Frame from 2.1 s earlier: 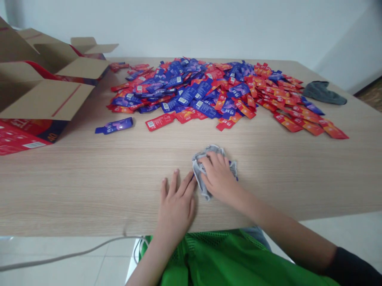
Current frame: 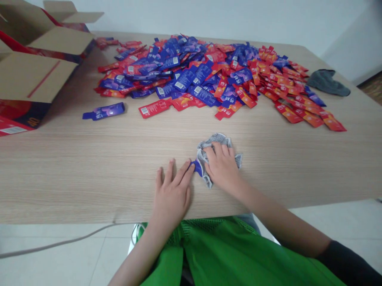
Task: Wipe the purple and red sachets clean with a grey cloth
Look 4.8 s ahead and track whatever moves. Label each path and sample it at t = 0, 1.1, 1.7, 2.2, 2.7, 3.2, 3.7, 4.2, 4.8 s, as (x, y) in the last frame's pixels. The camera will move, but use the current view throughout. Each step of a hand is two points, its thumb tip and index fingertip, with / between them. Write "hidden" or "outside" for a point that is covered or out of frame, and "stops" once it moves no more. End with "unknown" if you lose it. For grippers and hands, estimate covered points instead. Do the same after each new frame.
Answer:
light grey cloth: (217, 155) (236, 156) (210, 157) (237, 153) (227, 154) (208, 155) (229, 150) (237, 153) (252, 153)
purple sachet: (200, 167) (210, 164) (214, 160) (210, 164) (209, 164) (215, 163) (209, 164) (211, 164) (215, 161)
left hand: (187, 184)/(194, 165) (188, 184)/(195, 165) (187, 184)/(194, 167) (187, 184)/(195, 165) (187, 184)/(195, 165) (187, 185)/(194, 166) (187, 184)/(194, 165) (187, 184)/(194, 165) (229, 177)/(221, 155)
right hand: (206, 161)/(205, 152) (228, 161)/(226, 151) (199, 164)/(196, 156) (229, 153)/(226, 146) (218, 158)/(215, 148) (199, 160)/(196, 151) (222, 151)/(219, 142) (228, 156)/(225, 147) (255, 147)/(250, 144)

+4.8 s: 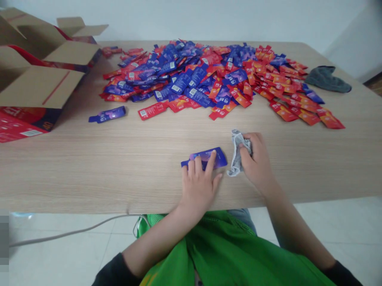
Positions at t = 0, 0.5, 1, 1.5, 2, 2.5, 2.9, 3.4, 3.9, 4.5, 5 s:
light grey cloth: (239, 151) (241, 156) (213, 159) (214, 163) (221, 166) (226, 167) (227, 168) (223, 172) (221, 175) (227, 174) (227, 174)
purple sachet: (207, 160) (201, 163) (198, 174) (192, 166) stops
left hand: (219, 174)/(212, 153) (194, 166)/(201, 162) (191, 180)/(199, 165) (187, 178)/(194, 162) (189, 177)/(194, 162) stops
right hand: (242, 145)/(238, 142) (242, 150)/(239, 147) (208, 161)/(200, 155) (212, 167)/(203, 158) (214, 167)/(206, 160) (217, 164)/(212, 162) (218, 164)/(215, 164) (215, 166)/(212, 165) (213, 171)/(210, 169) (218, 171)/(214, 165) (218, 172)/(214, 165)

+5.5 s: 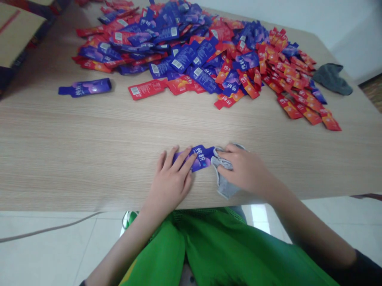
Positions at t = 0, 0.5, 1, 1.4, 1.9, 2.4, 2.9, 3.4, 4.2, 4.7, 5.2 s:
light grey cloth: (226, 168) (222, 165) (234, 164) (230, 168) (222, 165) (227, 166) (224, 167) (217, 167) (219, 164) (214, 164) (217, 171)
left hand: (190, 171)/(196, 155) (191, 171)/(196, 155) (194, 172)/(196, 157) (187, 153)/(185, 144) (188, 174)/(192, 158) stops
right hand: (219, 163)/(215, 157) (219, 158)/(214, 150) (231, 156)/(227, 157) (226, 160)/(221, 160) (213, 160)/(209, 154) (218, 160)/(216, 157) (219, 161)/(217, 158) (215, 159)/(211, 156) (215, 157)/(213, 154) (210, 157)/(207, 152) (209, 166)/(206, 159)

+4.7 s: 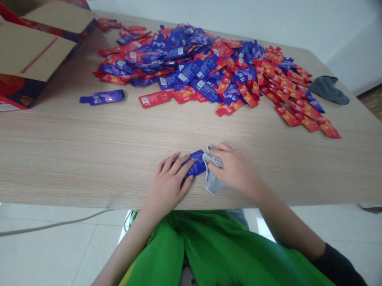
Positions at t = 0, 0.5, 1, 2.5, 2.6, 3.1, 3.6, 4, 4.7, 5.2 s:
light grey cloth: (215, 168) (218, 174) (224, 180) (239, 164) (227, 160) (218, 149) (232, 146) (211, 149) (213, 147) (224, 146)
purple sachet: (193, 164) (194, 165) (196, 164) (210, 156) (209, 155) (200, 159) (211, 156) (207, 155) (201, 154) (206, 157)
left hand: (192, 176)/(195, 161) (191, 176)/(194, 161) (192, 176)/(195, 161) (201, 169)/(198, 155) (201, 172)/(198, 156) (197, 176)/(199, 159) stops
right hand: (211, 161)/(208, 156) (211, 169)/(208, 163) (217, 167)/(215, 170) (237, 153)/(232, 156) (227, 149)/(220, 145) (204, 159)/(202, 144) (222, 150)/(223, 138) (197, 156)/(195, 144) (208, 150)/(205, 136) (214, 154)/(213, 141)

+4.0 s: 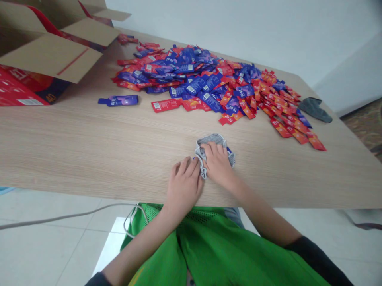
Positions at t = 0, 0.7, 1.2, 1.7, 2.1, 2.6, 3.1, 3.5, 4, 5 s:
light grey cloth: (214, 152) (216, 149) (225, 151) (212, 152) (220, 152) (229, 154) (239, 153) (214, 159) (226, 156) (221, 164)
right hand: (201, 158)/(200, 147) (212, 152)/(209, 140) (216, 157)/(215, 146) (207, 157)/(205, 147) (211, 159)/(211, 148) (228, 147)/(226, 139) (230, 150)/(228, 148) (205, 159)/(203, 155) (220, 149)/(219, 148) (211, 167)/(206, 160)

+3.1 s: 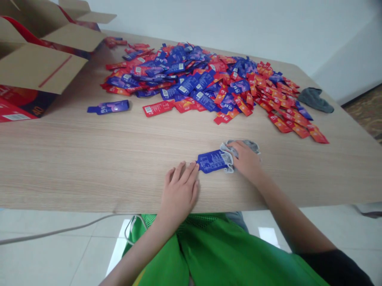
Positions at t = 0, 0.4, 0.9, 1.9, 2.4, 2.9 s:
light grey cloth: (238, 153) (211, 162) (223, 158) (219, 166) (217, 158) (239, 152)
purple sachet: (213, 161) (212, 161) (211, 161) (200, 161) (203, 162) (214, 157)
left hand: (197, 181)/(200, 166) (196, 181)/(199, 168) (196, 182)/(199, 166) (195, 182)/(201, 168) (194, 181)/(200, 165) (197, 173)/(201, 164)
right hand: (228, 150)/(225, 148) (201, 163)/(199, 158) (217, 152)/(215, 150) (208, 171)/(203, 164) (210, 159)/(205, 153) (231, 148)/(230, 145)

